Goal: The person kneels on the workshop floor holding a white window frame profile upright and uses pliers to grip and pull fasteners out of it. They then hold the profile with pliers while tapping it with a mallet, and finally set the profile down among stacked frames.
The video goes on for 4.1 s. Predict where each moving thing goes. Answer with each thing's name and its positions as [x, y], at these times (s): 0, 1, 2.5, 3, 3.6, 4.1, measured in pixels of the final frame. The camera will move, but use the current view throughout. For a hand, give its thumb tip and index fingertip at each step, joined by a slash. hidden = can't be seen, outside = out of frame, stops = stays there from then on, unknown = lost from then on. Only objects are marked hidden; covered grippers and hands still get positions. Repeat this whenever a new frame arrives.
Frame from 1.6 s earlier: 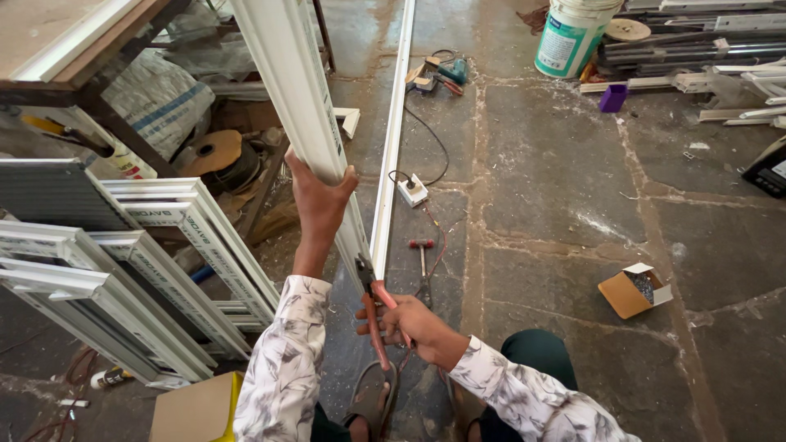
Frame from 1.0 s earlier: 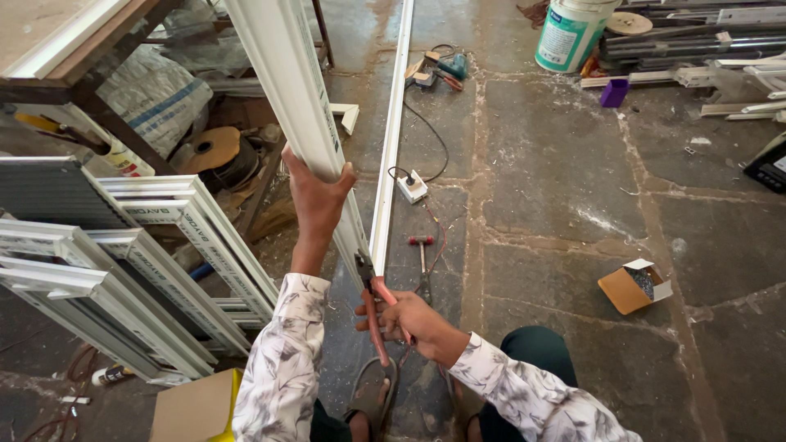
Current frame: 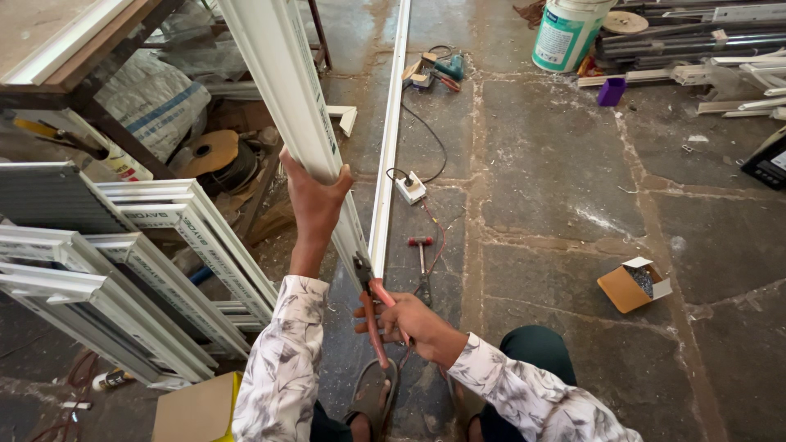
white window frame profile: [306, 123] [301, 125] [300, 125] [304, 127] [312, 137] [309, 141]
red-handled pliers: [371, 292] [368, 291] [368, 290] [372, 285] [370, 255] [361, 254]
right hand: [388, 328]/[363, 304] [386, 326]/[361, 301] [385, 325]/[360, 300] [386, 315]/[364, 297] [393, 300]/[360, 261] [384, 300]/[350, 261]

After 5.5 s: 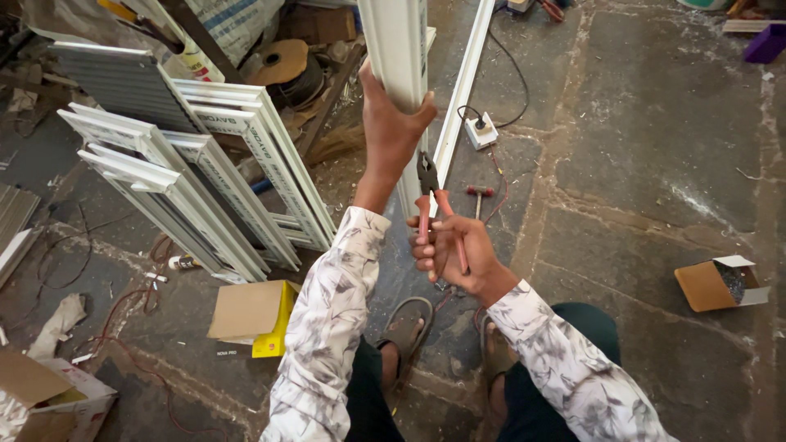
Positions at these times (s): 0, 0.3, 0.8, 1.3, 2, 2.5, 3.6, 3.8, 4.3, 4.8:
white window frame profile: [400, 74] [399, 75] [400, 73] [401, 78] [401, 78] [403, 79] [398, 82] [398, 85] [401, 91] [407, 92]
red-handled pliers: [432, 199] [434, 200] [439, 198] [426, 217] [431, 204] [432, 200] [423, 212] [443, 201] [455, 192] [455, 193]
left hand: [432, 95]/[378, 52] [432, 95]/[380, 52] [431, 96]/[377, 52] [433, 95]/[379, 51] [433, 96]/[377, 51] [433, 98]/[380, 52] [431, 99]/[377, 57] [433, 107]/[378, 66] [430, 152]/[375, 87] [425, 157]/[380, 89]
right hand: [438, 224]/[416, 213] [429, 217]/[422, 225] [435, 220]/[432, 221] [438, 263]/[412, 235] [442, 258]/[417, 209] [449, 252]/[416, 204] [432, 268]/[402, 219] [439, 254]/[422, 204] [450, 243]/[431, 193] [451, 244]/[431, 195]

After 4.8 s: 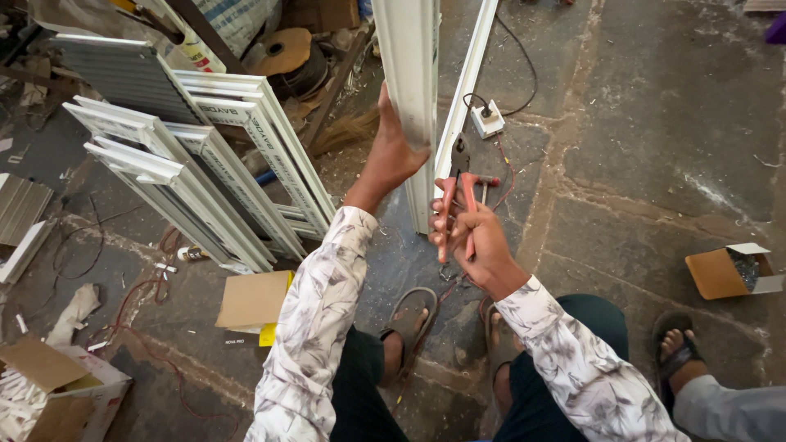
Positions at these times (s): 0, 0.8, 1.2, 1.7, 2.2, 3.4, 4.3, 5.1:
white window frame profile: [410, 80] [412, 81] [405, 82] [401, 80] [396, 79] [401, 78] [385, 82] [394, 77]
red-handled pliers: [459, 182] [449, 186] [438, 191] [450, 187] [451, 190] stops
left hand: [430, 146]/[382, 77] [435, 144]/[384, 78] [421, 147]/[382, 82] [429, 143]/[384, 105] [424, 146]/[372, 112] [422, 154]/[379, 109] [418, 151]/[367, 109] [425, 144]/[376, 108]
right hand: [455, 233]/[435, 184] [448, 236]/[428, 190] [443, 242]/[422, 200] [447, 231]/[434, 194] [448, 236]/[434, 197] stops

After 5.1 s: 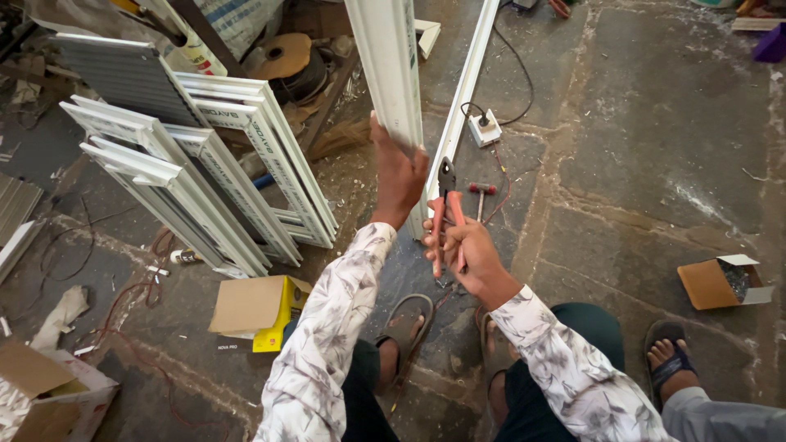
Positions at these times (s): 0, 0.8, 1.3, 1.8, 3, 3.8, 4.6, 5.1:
white window frame profile: [389, 83] [402, 81] [410, 77] [398, 76] [402, 79] [396, 78] stops

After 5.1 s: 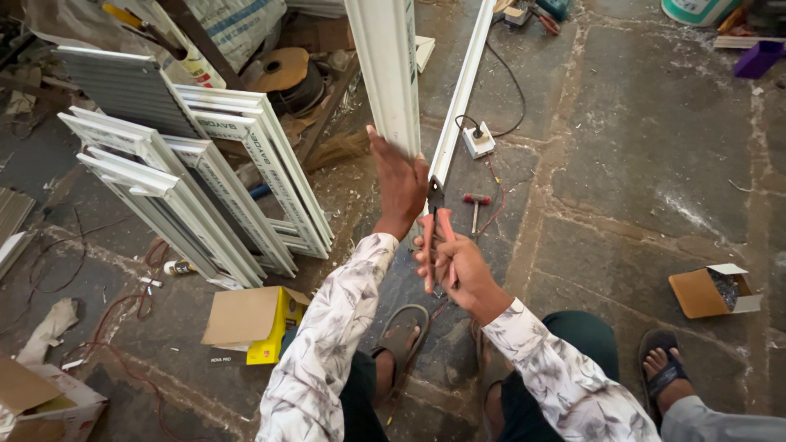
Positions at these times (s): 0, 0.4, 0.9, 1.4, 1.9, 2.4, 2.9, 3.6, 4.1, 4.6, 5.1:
left hand: [420, 158]/[370, 131] [416, 163]/[366, 131] [416, 163]/[367, 131] [420, 163]/[371, 131] [423, 160]/[375, 131] [425, 163]/[379, 130] [424, 161]/[375, 130] [427, 158]/[378, 129] [429, 152]/[376, 128] [426, 142]/[372, 113] [419, 125]/[368, 94]

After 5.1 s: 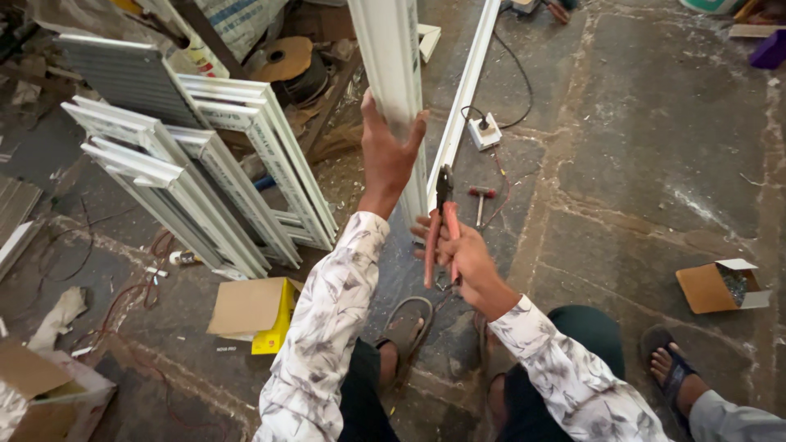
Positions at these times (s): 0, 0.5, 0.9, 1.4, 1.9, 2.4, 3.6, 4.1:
white window frame profile: [393, 83] [396, 84] [399, 86] [414, 89] [424, 87] [436, 77] [434, 86] [425, 86]
red-handled pliers: [443, 210] [425, 210] [425, 212] [429, 209] stops
left hand: [425, 115]/[374, 84] [426, 113]/[378, 79] [428, 112]/[380, 79] [441, 115]/[394, 80] [451, 118]/[402, 81] [464, 110]/[411, 75] [465, 114]/[415, 85] [458, 116]/[410, 90]
right hand: [442, 253]/[429, 215] [440, 264]/[411, 214] [440, 264]/[411, 218] [441, 262]/[413, 213] [443, 251]/[418, 206] [438, 204]/[414, 202] [427, 209]/[425, 218] [417, 218]/[415, 224]

